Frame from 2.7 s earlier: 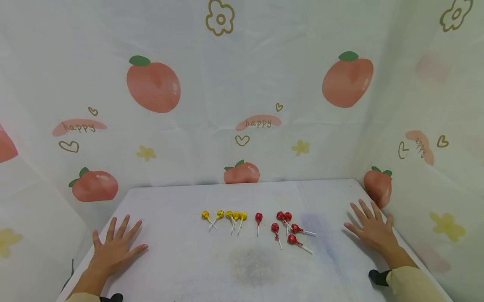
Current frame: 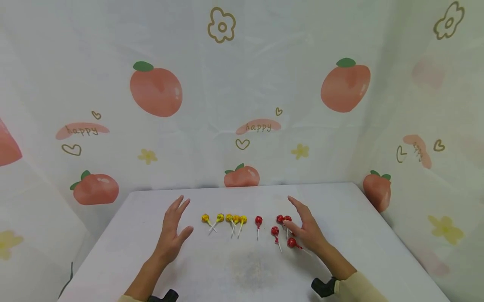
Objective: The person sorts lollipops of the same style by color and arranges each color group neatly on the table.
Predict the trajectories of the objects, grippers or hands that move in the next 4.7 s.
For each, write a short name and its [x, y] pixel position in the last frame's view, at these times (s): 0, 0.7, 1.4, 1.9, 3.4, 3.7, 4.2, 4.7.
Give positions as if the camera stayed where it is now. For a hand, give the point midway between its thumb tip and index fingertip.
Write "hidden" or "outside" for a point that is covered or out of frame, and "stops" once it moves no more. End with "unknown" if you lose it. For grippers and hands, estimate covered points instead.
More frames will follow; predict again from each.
left hand: [188, 215] [192, 208] [195, 204] [197, 207] [203, 217] stops
right hand: [284, 211] [269, 207] [247, 205] [236, 209] [215, 221] stops

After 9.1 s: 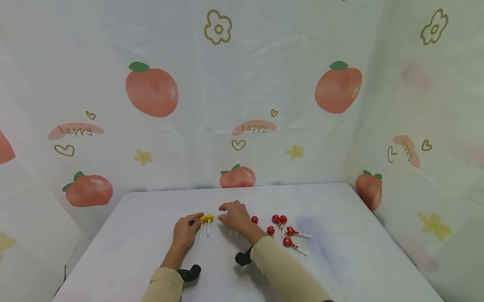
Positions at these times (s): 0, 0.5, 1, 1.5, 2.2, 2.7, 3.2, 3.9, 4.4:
right hand: [216, 216] [221, 221] [219, 222] [217, 220] [214, 219] [212, 219] [213, 218] [223, 217] [226, 223]

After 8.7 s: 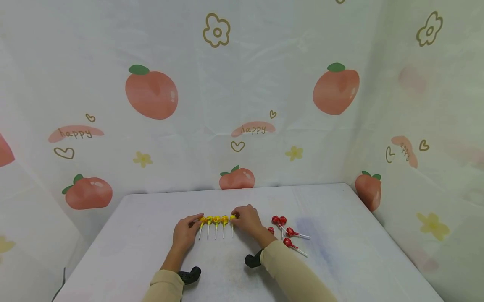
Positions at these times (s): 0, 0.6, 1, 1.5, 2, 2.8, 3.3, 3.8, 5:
right hand: [229, 221] [227, 221] [228, 221] [227, 221] [228, 220] [239, 212] [250, 222] [248, 224] [243, 220]

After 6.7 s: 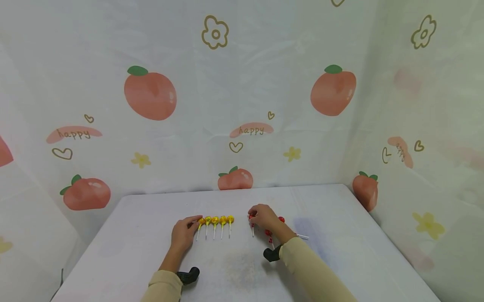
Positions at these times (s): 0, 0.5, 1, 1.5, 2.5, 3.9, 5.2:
red lollipop: [268, 232] [268, 232] [268, 232] [269, 232] [263, 219] [259, 217] [259, 218]
right hand: [246, 220] [247, 215] [257, 213] [262, 230] [257, 222] [254, 219] [258, 215]

